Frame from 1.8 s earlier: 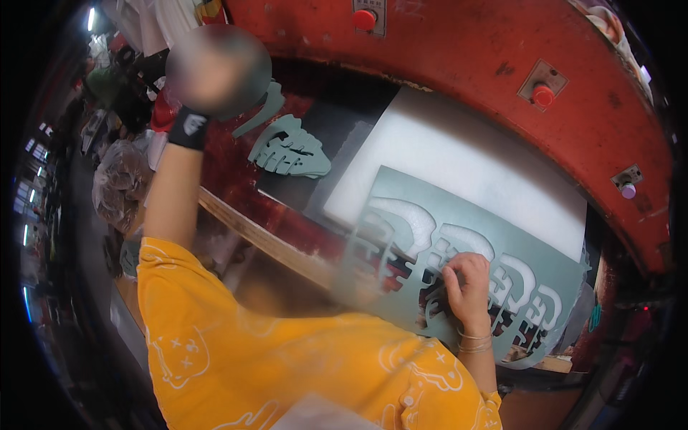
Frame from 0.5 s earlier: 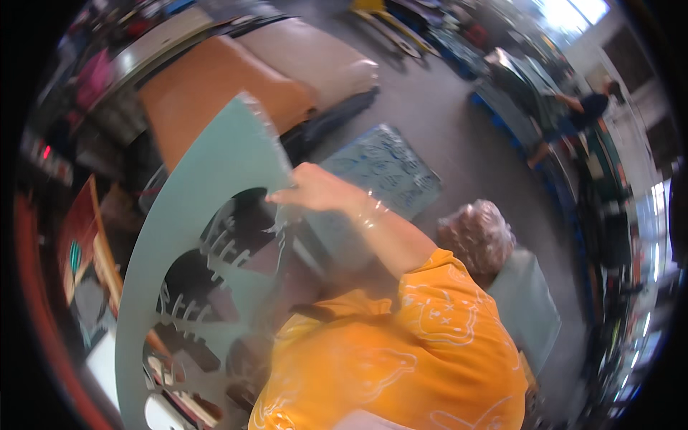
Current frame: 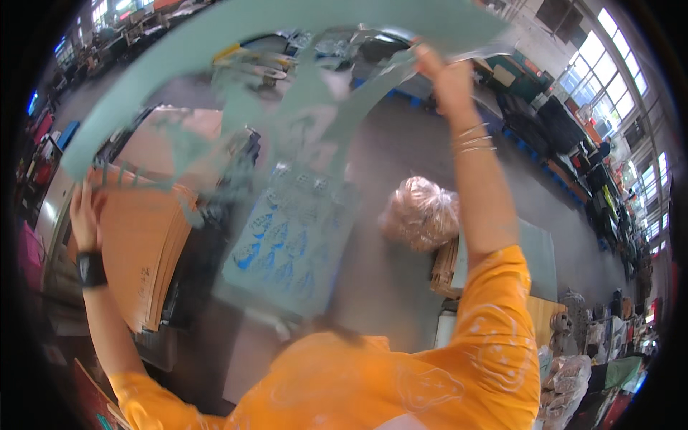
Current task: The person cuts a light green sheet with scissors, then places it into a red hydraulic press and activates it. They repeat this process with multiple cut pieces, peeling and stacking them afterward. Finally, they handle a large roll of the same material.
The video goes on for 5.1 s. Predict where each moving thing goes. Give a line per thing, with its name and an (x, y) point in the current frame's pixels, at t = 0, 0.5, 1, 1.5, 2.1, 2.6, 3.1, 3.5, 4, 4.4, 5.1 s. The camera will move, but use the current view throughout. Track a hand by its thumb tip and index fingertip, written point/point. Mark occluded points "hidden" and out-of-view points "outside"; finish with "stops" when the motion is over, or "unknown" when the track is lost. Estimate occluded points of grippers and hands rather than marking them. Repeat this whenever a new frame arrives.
green sheet with cut-out holes: (274, 107) (346, 195) stops
plain light green sheet: (532, 258) (532, 258) (532, 258) (532, 258) (532, 258) (524, 244) (559, 243) (541, 247) (530, 242) (535, 266) (539, 257)
plain light green sheet: hidden hidden hidden hidden hidden hidden hidden hidden (514, 219) (504, 239) (514, 227)
left hand: (86, 186)/(88, 171) (172, 258)/(174, 267) (236, 291)/(235, 295) (452, 259)/(450, 257) (460, 208)/(456, 196) (483, 211)/(483, 209) (537, 261)/(543, 257) (527, 260)/(529, 254) (521, 208)/(514, 205) (506, 200)/(495, 197) (528, 235)/(528, 231)
right hand: (419, 50)/(418, 42) (362, 316)/(359, 287) (402, 350)/(403, 343) (457, 348)/(459, 346) (471, 295)/(468, 296) (496, 267)/(494, 269) (552, 234)/(544, 241) (528, 247)/(526, 258) (532, 239)/(529, 250) (543, 293)/(539, 299) (525, 256)/(522, 263)

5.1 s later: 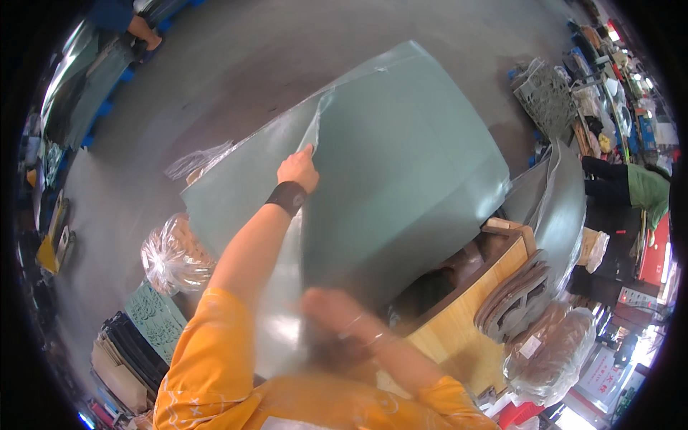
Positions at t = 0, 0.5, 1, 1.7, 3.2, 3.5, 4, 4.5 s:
plain light green sheet: (376, 204) (388, 183) (400, 162) (400, 188) (390, 279) (412, 292) (377, 271) (357, 272)
plain light green sheet: (272, 179) (259, 165) (318, 111) (334, 123) (355, 162) (357, 174) (323, 206) (292, 249)
left hand: (311, 169)/(313, 147) (310, 204)/(317, 182) (311, 110)/(295, 116) (339, 115)/(347, 92) (300, 239)/(296, 212) (303, 234)/(300, 211) (296, 262)/(289, 245) (251, 281)/(263, 244)
right hand: (300, 302)/(314, 304) (328, 130)/(340, 143) (329, 160)/(339, 172) (333, 181)/(338, 202) (383, 358)/(382, 350) (379, 412)/(381, 392) (369, 364)/(378, 358) (307, 343)/(305, 330)

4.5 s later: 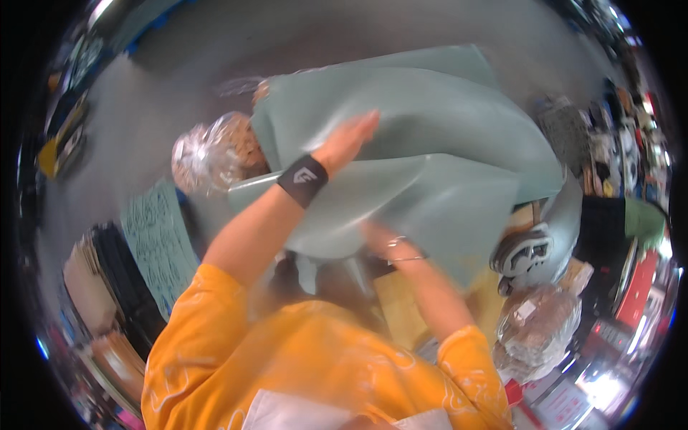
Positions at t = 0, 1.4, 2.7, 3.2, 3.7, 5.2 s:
plain light green sheet: (387, 210) (411, 151) (324, 158) (369, 147) (372, 142) (351, 162)
plain light green sheet: (409, 118) (449, 137) (431, 124) (452, 133) (452, 136) (434, 130)
left hand: (375, 127)/(371, 120) (434, 199)/(450, 195) (291, 189)/(305, 166) (393, 213)/(394, 224) (400, 210)/(392, 217) (365, 237)/(360, 241)
right hand: (363, 232)/(360, 222) (473, 141)/(487, 144) (465, 155)/(477, 137) (397, 187)/(408, 157) (432, 173)/(429, 162) (396, 146)/(401, 129)

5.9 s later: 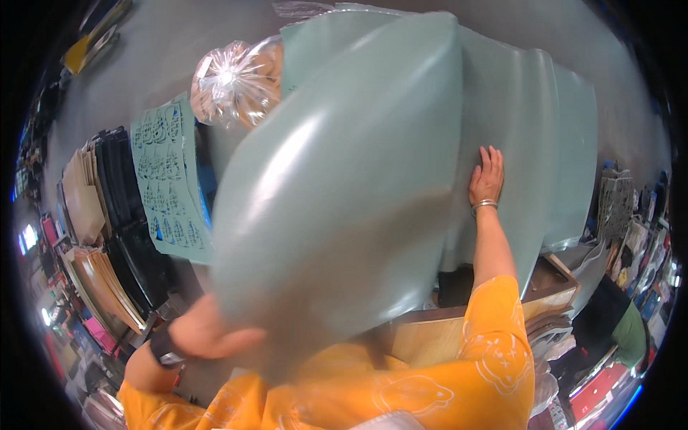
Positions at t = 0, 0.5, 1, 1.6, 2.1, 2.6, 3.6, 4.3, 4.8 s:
plain light green sheet: (333, 193) (199, 240) (128, 391) (159, 426) outside (218, 426) (213, 425) (221, 428) (231, 420)
plain light green sheet: (500, 150) (441, 148) outside hidden hidden hidden hidden hidden hidden
left hand: (259, 337)/(266, 309) (105, 383)/(99, 370) (132, 410)/(127, 406) (141, 420)/(137, 414) outside (247, 429)/(252, 429) outside outside outside
right hand: (480, 165)/(483, 147) (478, 166)/(484, 147) (181, 409)/(144, 398) (108, 409)/(108, 407) (121, 429)/(118, 428) (171, 401)/(164, 402) (174, 402)/(172, 400) (188, 414)/(184, 410) (173, 395)/(171, 400)

